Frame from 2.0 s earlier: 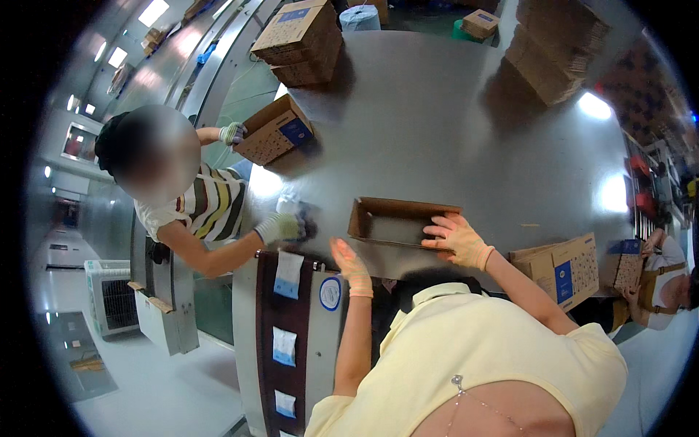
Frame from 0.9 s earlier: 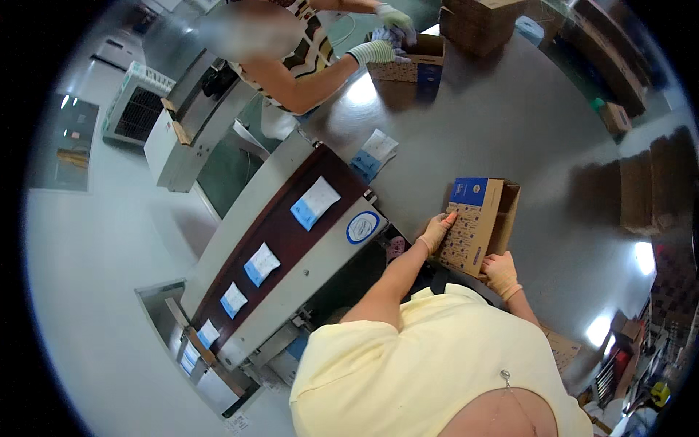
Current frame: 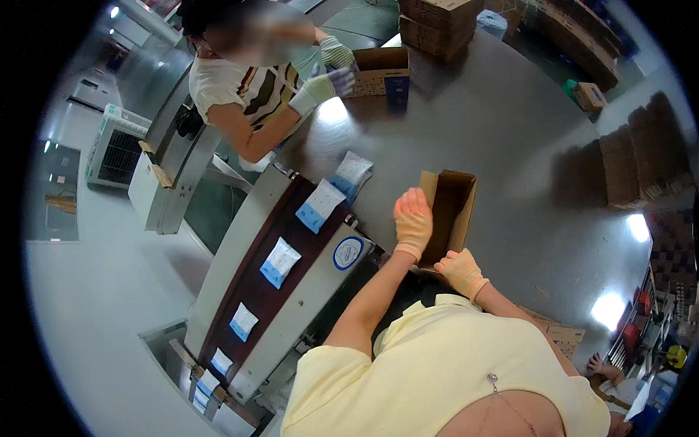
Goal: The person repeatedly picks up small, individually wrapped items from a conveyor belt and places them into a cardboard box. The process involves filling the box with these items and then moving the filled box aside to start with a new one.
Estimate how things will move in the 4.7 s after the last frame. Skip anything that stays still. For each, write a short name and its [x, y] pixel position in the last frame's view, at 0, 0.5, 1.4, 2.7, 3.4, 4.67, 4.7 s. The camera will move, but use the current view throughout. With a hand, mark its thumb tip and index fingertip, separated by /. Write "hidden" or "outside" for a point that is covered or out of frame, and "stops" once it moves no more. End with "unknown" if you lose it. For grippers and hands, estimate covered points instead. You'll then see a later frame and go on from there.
open brown cardboard box with blue label: [448, 216] [448, 211] [449, 212] [410, 349] [395, 354] stops
left hand: [427, 211]/[416, 190] [431, 216]/[423, 194] [358, 271]/[338, 259] [303, 353]/[281, 344] [295, 353]/[273, 344] stops
right hand: [444, 272]/[442, 272] [441, 269]/[447, 265] [443, 262]/[446, 255] [379, 389]/[388, 386] [364, 391]/[373, 388] stops

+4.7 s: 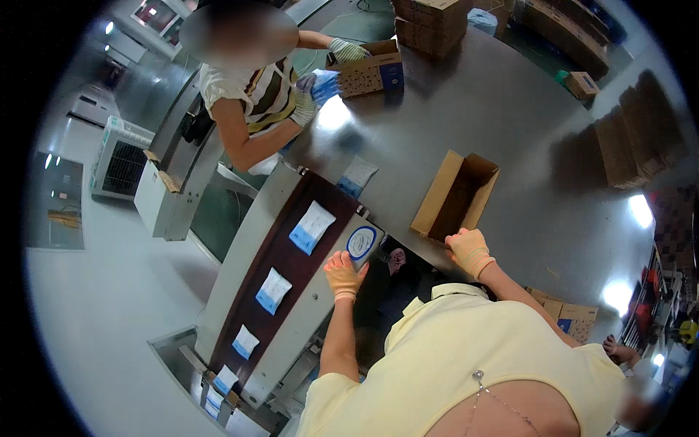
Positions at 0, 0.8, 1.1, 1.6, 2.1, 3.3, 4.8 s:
open brown cardboard box with blue label: [459, 200] [462, 188] [461, 183] [459, 188] [464, 185] [451, 182] [464, 191]
bunch of white and blue packets: [245, 342] [245, 342] [273, 296] [330, 149] [418, 176] [466, 200] [456, 209]
left hand: [365, 265]/[346, 252] [275, 276]/[268, 269] [277, 318]/[260, 299] [320, 157]/[317, 162] [401, 178]/[403, 169] [437, 216]/[457, 181] [332, 165]/[326, 168]
right hand: [448, 254]/[453, 247] [454, 239]/[458, 234] [451, 234]/[455, 228] [446, 237]/[450, 232] [458, 235]/[456, 231] [450, 234]/[449, 235] [460, 235]/[457, 232]

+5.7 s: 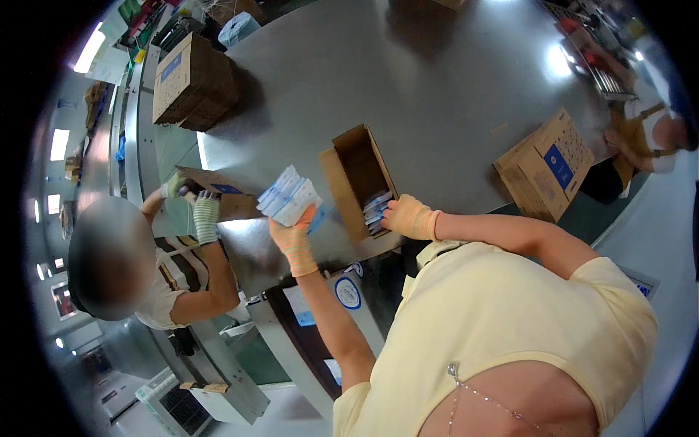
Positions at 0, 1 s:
bunch of white and blue packets: [291, 199] [364, 178]
left hand: [306, 203]/[293, 190] [336, 188]/[326, 160]

